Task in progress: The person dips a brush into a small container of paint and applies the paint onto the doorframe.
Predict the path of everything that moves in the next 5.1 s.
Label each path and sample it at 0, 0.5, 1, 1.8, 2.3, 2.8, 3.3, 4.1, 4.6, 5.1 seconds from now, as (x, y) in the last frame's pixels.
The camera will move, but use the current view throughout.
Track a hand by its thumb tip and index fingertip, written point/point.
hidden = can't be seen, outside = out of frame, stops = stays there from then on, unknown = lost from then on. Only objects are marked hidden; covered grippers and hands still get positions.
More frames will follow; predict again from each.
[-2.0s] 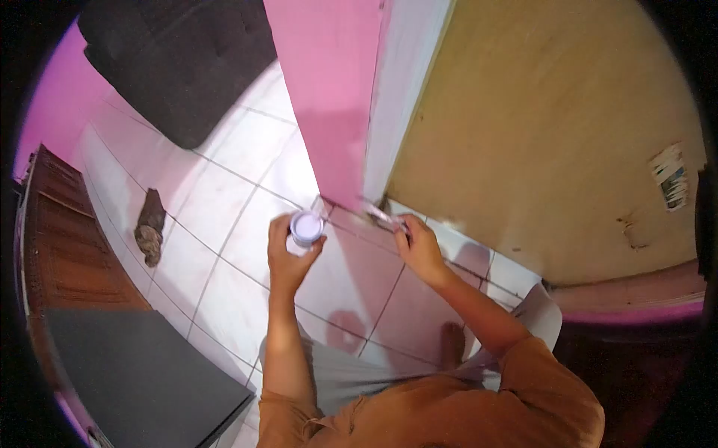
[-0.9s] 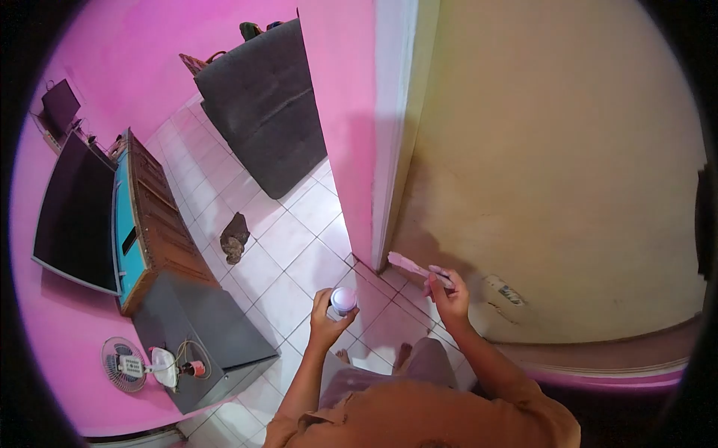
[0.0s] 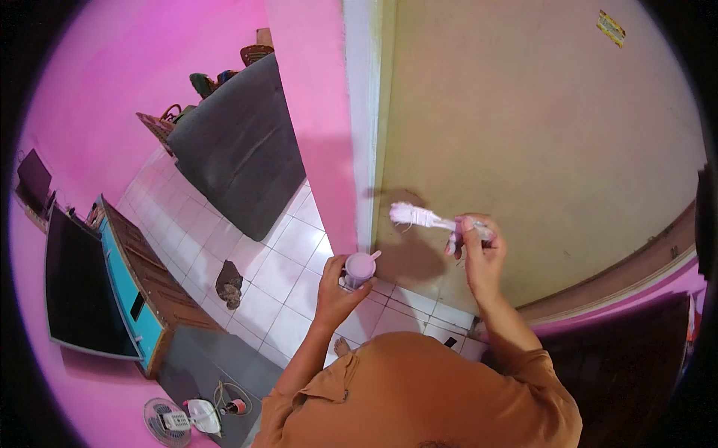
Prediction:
small paint can with stirrer: (358, 271) (337, 232) (360, 222) (359, 201) (370, 188) (377, 170) (384, 149) (381, 131) (358, 154) (340, 176)
paintbrush: (438, 222) (387, 208) (388, 201) (404, 166) (416, 162) (425, 138) (432, 115) (435, 69) (436, 18) (417, 60)
left hand: (373, 282)/(354, 259) (350, 246)/(333, 220) (376, 236)/(355, 208) (374, 216)/(353, 186) (383, 205)/(366, 176) (393, 188)/(372, 157) (402, 164)/(378, 136) (401, 145)/(373, 122) (375, 168)/(354, 147) (361, 189)/(338, 167)
right hand: (462, 221)/(454, 221) (410, 199)/(404, 197) (393, 193)/(393, 192) (430, 144)/(421, 151) (445, 142)/(436, 148) (463, 119)/(450, 128) (471, 104)/(458, 112) (477, 68)/(463, 72) (465, 21)/(458, 23) (427, 80)/(431, 69)

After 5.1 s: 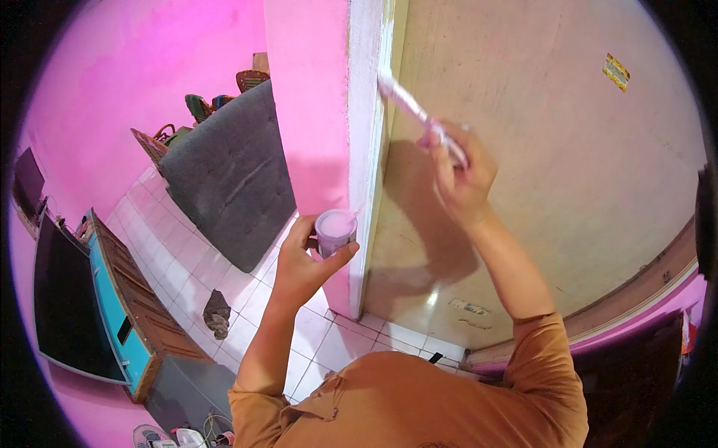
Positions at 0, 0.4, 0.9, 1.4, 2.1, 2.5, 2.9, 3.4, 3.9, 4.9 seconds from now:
small paint can with stirrer: (335, 233) (325, 256) (319, 275) (320, 278) (323, 280) (324, 284) (324, 284) (324, 284) (321, 288) (311, 295)
paintbrush: (420, 114) (423, 113) (409, 137) (418, 102) (392, 211) (422, 50) outside outside (413, 105) outside
left hand: (357, 247)/(333, 222) (346, 272)/(324, 245) (339, 290)/(318, 263) (339, 292)/(320, 269) (342, 294)/(323, 270) (342, 298)/(321, 273) (342, 297)/(322, 275) (344, 297)/(323, 274) (339, 302)/(319, 278) (330, 307)/(309, 285)
right hand: (429, 136)/(434, 125) (431, 123)/(435, 112) (416, 155)/(420, 142) (424, 107)/(431, 98) (396, 218)/(400, 211) (430, 42)/(434, 39) outside outside (425, 100)/(430, 96) outside

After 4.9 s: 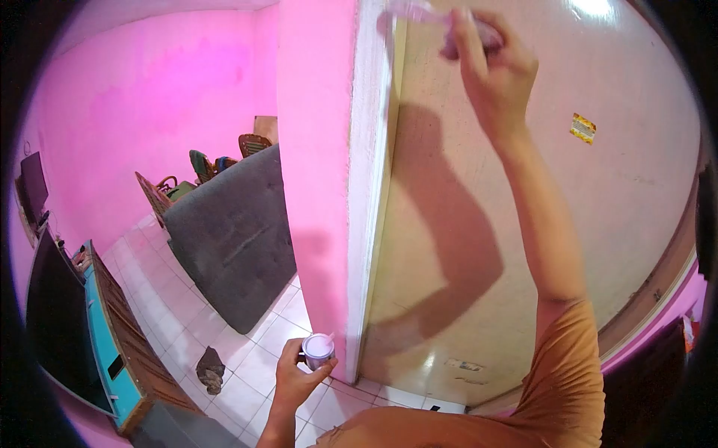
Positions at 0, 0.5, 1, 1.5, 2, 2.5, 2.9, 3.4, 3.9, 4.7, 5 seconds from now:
small paint can with stirrer: (317, 352) (318, 353) (319, 352) (318, 352) (316, 353) (313, 351) (314, 350) (316, 351) (318, 354) (343, 387) (343, 386)
paintbrush: (441, 19) (425, 136) (416, 47) (389, 177) (398, 129) (405, 83) (391, 174) (384, 265) (379, 315) (393, 260) (394, 267)
left hand: (336, 362)/(315, 344) (335, 362)/(316, 343) (335, 363)/(317, 344) (335, 365)/(316, 344) (333, 366)/(314, 345) (328, 364)/(312, 344) (326, 362)/(311, 340) (328, 364)/(314, 341) (328, 368)/(315, 343) (359, 398)/(338, 378) (359, 396)/(337, 377)
right hand: (451, 19)/(453, 23) (433, 136)/(435, 132) (420, 46)/(427, 43) (394, 182)/(400, 173) (405, 30)/(410, 31) (412, 76)/(421, 69) (402, 187)/(399, 180) (428, 132)/(430, 127) (382, 324)/(384, 317) (394, 264)/(395, 257) (398, 281)/(400, 271)

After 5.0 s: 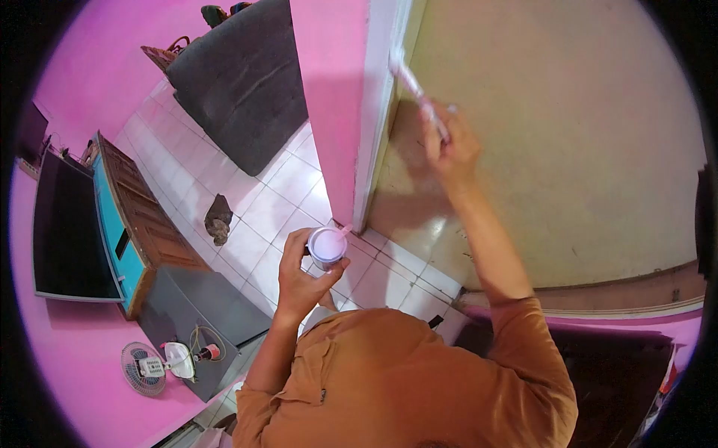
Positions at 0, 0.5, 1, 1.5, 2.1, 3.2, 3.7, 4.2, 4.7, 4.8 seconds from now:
small paint can with stirrer: (328, 248) (326, 245) (331, 251) (377, 272) (408, 274) (347, 182) (348, 177) (332, 191) (312, 192) (314, 192)
paintbrush: (420, 95) (417, 106) (406, 205) (467, 269) (499, 265) (427, 146) (415, 128) (406, 120) (405, 158) (404, 136)
left hand: (345, 263)/(322, 234) (344, 262)/(322, 232) (350, 265)/(327, 237) (395, 285)/(374, 258) (427, 288)/(407, 259) (370, 203)/(343, 163) (374, 195)/(337, 159) (360, 205)/(321, 173) (339, 205)/(301, 176) (342, 206)/(304, 177)
right hand: (423, 115)/(427, 102) (418, 114)/(421, 105) (413, 214)/(413, 205) (475, 276)/(472, 271) (509, 270)/(504, 264) (469, 119)/(459, 124) (434, 106)/(430, 111) (420, 104)/(418, 108) (436, 127)/(432, 135) (434, 114)/(429, 120)

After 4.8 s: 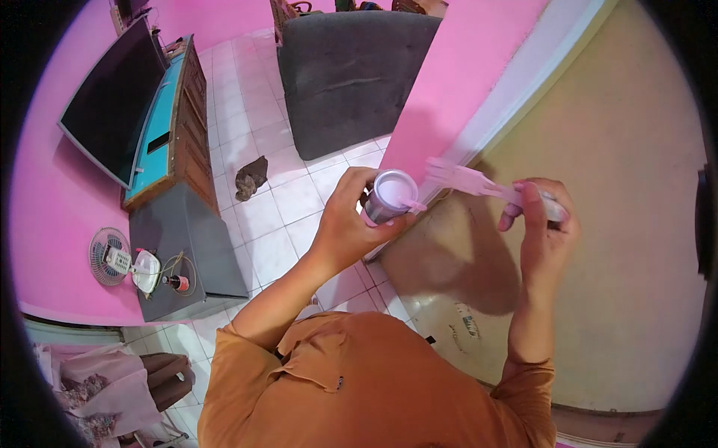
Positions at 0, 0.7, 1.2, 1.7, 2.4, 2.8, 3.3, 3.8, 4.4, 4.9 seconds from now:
small paint can with stirrer: (392, 196) (388, 196) (388, 197) (391, 196) (395, 204) (378, 220) (353, 213) (346, 209) (339, 207) (340, 204)
paintbrush: (494, 189) (459, 178) (462, 187) (465, 191) (608, 110) hidden hidden hidden hidden hidden
left hand: (407, 219)/(390, 179) (401, 222)/(389, 176) (400, 220)/(388, 178) (408, 219)/(393, 179) (413, 225)/(396, 191) (395, 244)/(378, 211) (372, 232)/(356, 201) (363, 229)/(344, 201) (357, 225)/(339, 196) (355, 223)/(337, 196)
right hand: (522, 185)/(516, 187) (476, 176)/(474, 173) (475, 180)/(476, 180) (484, 181)/(483, 185) (638, 116)/(621, 120) unknown

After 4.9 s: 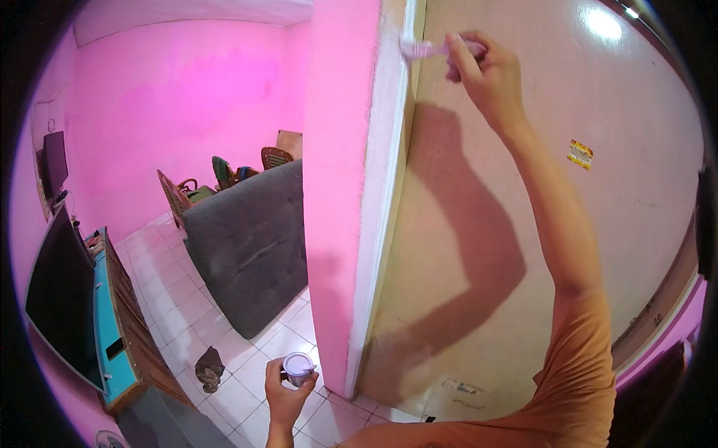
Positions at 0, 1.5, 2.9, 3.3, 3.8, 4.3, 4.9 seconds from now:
small paint can with stirrer: (297, 368) (303, 379) (373, 394) (376, 386) (343, 353) (327, 328) (337, 297)
paintbrush: (442, 49) (441, 31) (412, 377) (408, 368) (383, 330) (375, 314) (385, 285)
left hand: (316, 376)/(293, 364) (318, 386)/(297, 373) (389, 403)/(368, 380) (385, 398)/(369, 371) (354, 368)/(340, 338) (337, 344)/(327, 315) (347, 314)/(337, 285)
right hand: (454, 37)/(452, 45) (453, 19)/(454, 29) (420, 360)/(422, 369) (413, 350)/(417, 359) (403, 308)/(399, 319) (401, 301)/(396, 308) (415, 277)/(408, 285)

